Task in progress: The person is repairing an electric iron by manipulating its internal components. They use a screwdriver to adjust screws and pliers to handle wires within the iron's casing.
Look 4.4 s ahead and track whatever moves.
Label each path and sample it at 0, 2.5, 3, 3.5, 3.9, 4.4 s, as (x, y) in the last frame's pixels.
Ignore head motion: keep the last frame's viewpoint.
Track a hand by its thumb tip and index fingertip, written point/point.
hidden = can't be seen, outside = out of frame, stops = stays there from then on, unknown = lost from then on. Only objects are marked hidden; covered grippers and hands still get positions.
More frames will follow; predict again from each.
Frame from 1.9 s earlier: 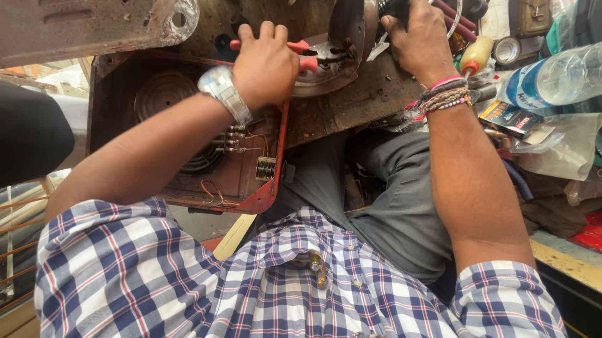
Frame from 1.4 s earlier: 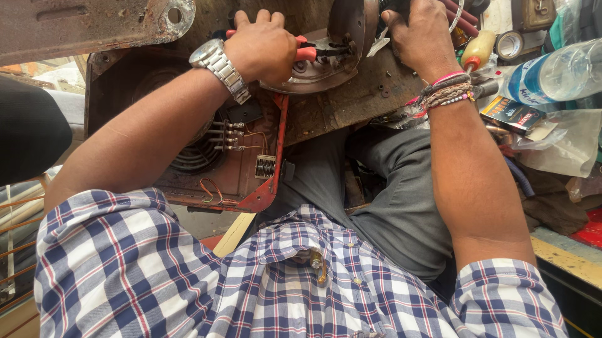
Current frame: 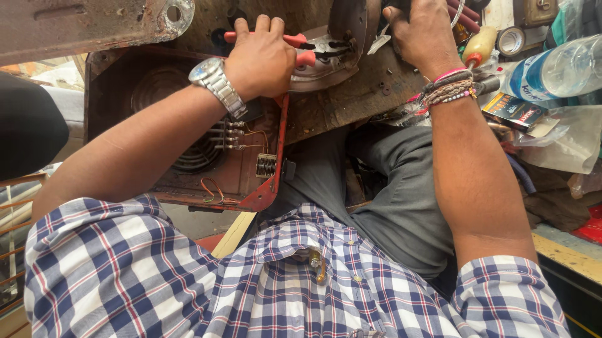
red-handled pliers: (303, 50) (309, 46) (316, 42) (310, 45) stops
left hand: (284, 72)/(279, 59) (290, 68)/(293, 47) (301, 66)/(298, 43) (287, 68)/(290, 53) (273, 69)/(293, 51) (277, 68)/(294, 49)

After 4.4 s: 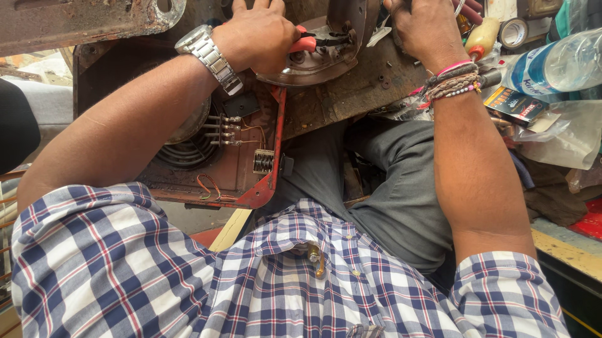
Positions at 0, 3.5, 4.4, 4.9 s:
left hand: (271, 64)/(289, 45) (291, 71)/(291, 45) (294, 62)/(291, 48) (286, 69)/(287, 47)

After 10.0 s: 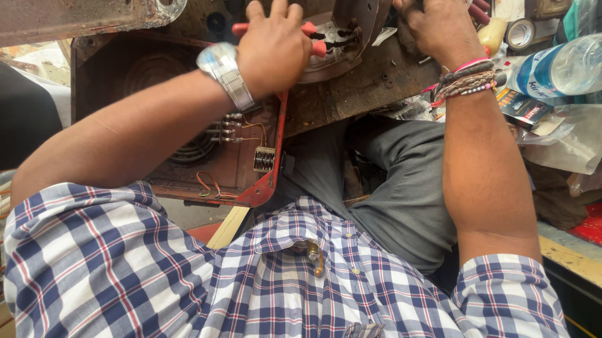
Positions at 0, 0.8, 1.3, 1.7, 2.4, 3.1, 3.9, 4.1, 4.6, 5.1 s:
left hand: (296, 58)/(292, 48) (300, 56)/(292, 40) (287, 70)/(290, 49) (292, 62)/(287, 47) (296, 58)/(288, 40) (303, 52)/(289, 32) (284, 68)/(295, 39) (285, 65)/(292, 41) (293, 59)/(293, 45) (292, 68)/(291, 52)

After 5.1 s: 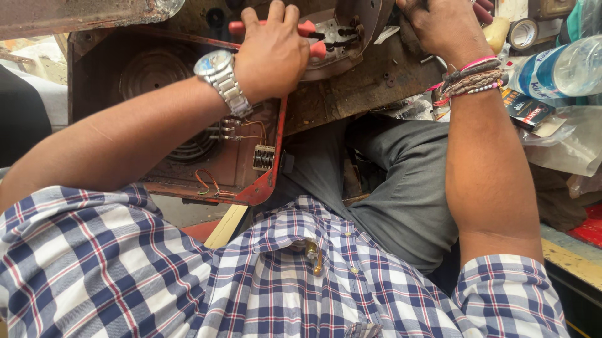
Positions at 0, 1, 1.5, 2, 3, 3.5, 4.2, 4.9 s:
red-handled pliers: (313, 39) (317, 33) (316, 39) (311, 30) stops
left hand: (293, 67)/(291, 51) (301, 46)/(296, 38) (295, 64)/(292, 48) (288, 55)/(289, 41) (284, 55)/(288, 36) (294, 44)/(285, 35) (288, 46)/(284, 32) (281, 49)/(279, 42)

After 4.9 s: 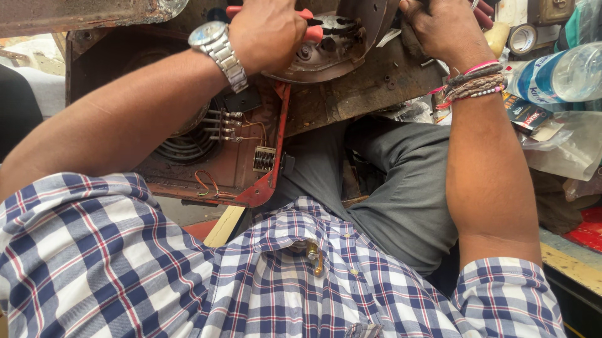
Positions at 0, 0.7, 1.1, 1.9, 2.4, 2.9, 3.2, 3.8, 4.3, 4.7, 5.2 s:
red-handled pliers: (312, 25) (314, 31) (309, 51) (490, 83) (503, 160) (534, 186) stops
electric iron with black handle: (350, 38) (350, 38) (350, 38) (350, 38) (350, 38) (349, 36) (331, 50) (320, 57) (324, 57) (320, 58) (328, 40)
left hand: (284, 47)/(282, 40) (297, 45)/(290, 33) (283, 82)/(296, 56) (343, 196)/(330, 149) (225, 66)/(234, 39) (285, 75)/(277, 34) (270, 66)/(256, 27) (290, 86)/(281, 47) (289, 87)/(281, 49) (292, 90)/(278, 40) (334, 49)/outside
right hand: (407, 3)/outside (410, 6)/(416, 0) (421, 57)/(432, 40) (446, 88)/(466, 59) (494, 174)/(519, 154) (413, 11)/outside (386, 13)/outside (356, 57)/(341, 19) (357, 47)/(347, 20) (354, 46)/(341, 17) (343, 69)/outside

